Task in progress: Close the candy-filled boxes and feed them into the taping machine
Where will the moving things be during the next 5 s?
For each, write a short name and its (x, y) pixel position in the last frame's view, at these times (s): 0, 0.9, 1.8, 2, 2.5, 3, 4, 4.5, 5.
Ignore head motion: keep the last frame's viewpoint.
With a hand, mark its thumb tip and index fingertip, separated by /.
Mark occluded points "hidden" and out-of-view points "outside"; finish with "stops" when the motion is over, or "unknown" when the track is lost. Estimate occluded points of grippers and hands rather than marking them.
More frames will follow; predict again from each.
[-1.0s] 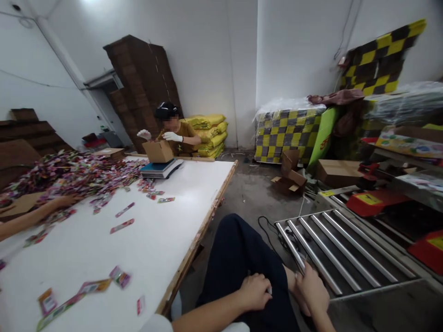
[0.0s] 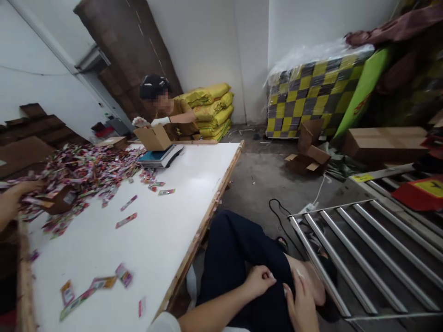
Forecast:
cardboard box of candy: (154, 137) (154, 137) (154, 137) (154, 137) (154, 137) (192, 162) (165, 228) (251, 204) (387, 267)
left hand: (275, 284)/(275, 283) (289, 281)/(282, 282) (291, 280)/(283, 282) (290, 280)/(283, 281) (248, 228)/(248, 224) (187, 165)/(184, 165) (146, 231)/(156, 223) unknown
right hand: (289, 287)/(297, 268) (308, 273)/(323, 262) (294, 284)/(307, 268) (295, 287)/(305, 272) (295, 287)/(306, 274) (294, 285)/(306, 271) (177, 229)/(177, 226) (265, 219)/(267, 204) outside

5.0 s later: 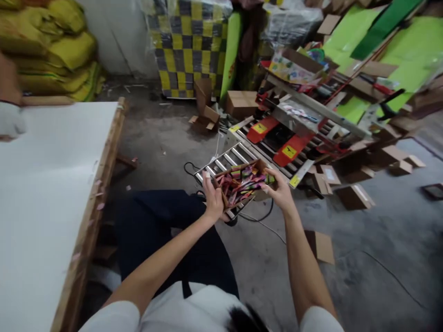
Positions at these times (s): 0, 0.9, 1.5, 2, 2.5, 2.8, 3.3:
cardboard box of candy: (242, 186) (235, 187) (233, 190) (235, 188) (232, 192) stops
left hand: (228, 188)/(214, 170) (235, 196)/(227, 168) (231, 197)/(229, 174) (229, 196)/(229, 173) (230, 196)/(229, 176) (229, 183)/(226, 179) (241, 176)/(241, 177)
right hand: (261, 183)/(263, 169) (244, 181)/(247, 172) (245, 180)/(239, 173) (234, 177)/(232, 179) (242, 177)/(239, 173) (235, 180)/(232, 181) (256, 177)/(256, 168)

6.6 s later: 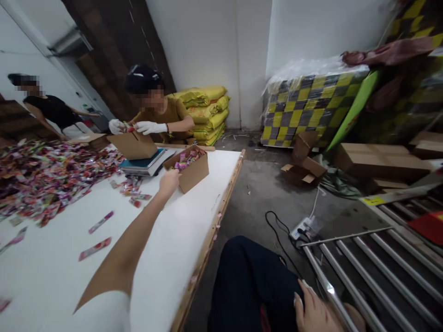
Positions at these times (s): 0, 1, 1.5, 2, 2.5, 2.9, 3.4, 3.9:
cardboard box of candy: (189, 168) (252, 206) (353, 267) outside (407, 309) (412, 314) (405, 317) (408, 318)

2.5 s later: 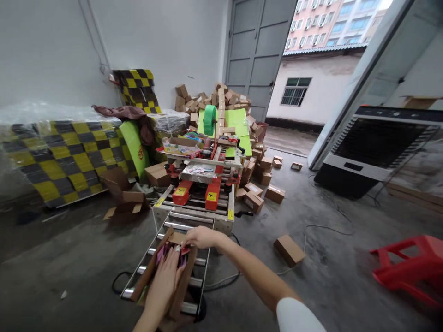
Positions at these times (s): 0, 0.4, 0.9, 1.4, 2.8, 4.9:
cardboard box of candy: (167, 275) (168, 275) (172, 277) (173, 276) (185, 201) hidden
left hand: (180, 266)/(181, 250) (168, 270)/(167, 249) (165, 276)/(158, 256) (171, 275)/(176, 264) outside unknown
right hand: (188, 242)/(182, 250) (171, 241)/(175, 242) (178, 241)/(181, 228) (175, 245)/(180, 227) outside unknown

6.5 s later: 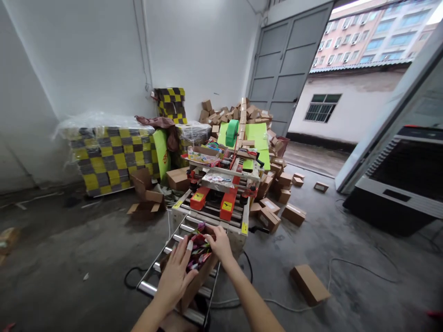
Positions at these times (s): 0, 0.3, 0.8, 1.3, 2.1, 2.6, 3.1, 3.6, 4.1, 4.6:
cardboard box of candy: (190, 265) (187, 267) (188, 262) (192, 262) (192, 262) (195, 266) (196, 254) (209, 207) hidden hidden
left hand: (193, 264)/(192, 244) (199, 261)/(205, 247) (194, 266)/(195, 249) (193, 262)/(181, 246) (195, 262)/(181, 246) (194, 272)/(195, 273) (170, 276)/(173, 267) outside outside unknown
right hand: (206, 235)/(207, 227) (203, 243)/(200, 244) (201, 234)/(201, 233) (193, 255)/(194, 256) (192, 252)/(196, 258) (206, 237)/(206, 227) (193, 284)/(192, 255) (184, 260)/(186, 243) outside outside

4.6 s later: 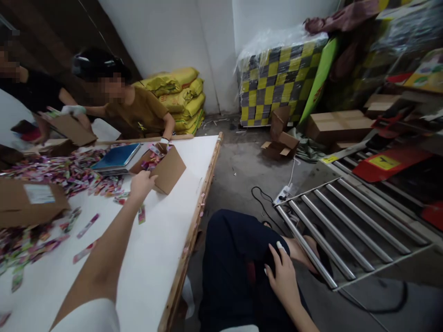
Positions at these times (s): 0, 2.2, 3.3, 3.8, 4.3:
cardboard box of candy: (161, 168) (351, 225) (338, 227) (354, 231) (360, 241)
left hand: (156, 176)/(151, 181) (329, 220)/(313, 199) (345, 228)/(320, 197) (346, 235)/(329, 207) (345, 244)/(334, 239)
right hand: (269, 262)/(270, 245) (442, 236)/(425, 223) (358, 216)/(353, 209) unknown

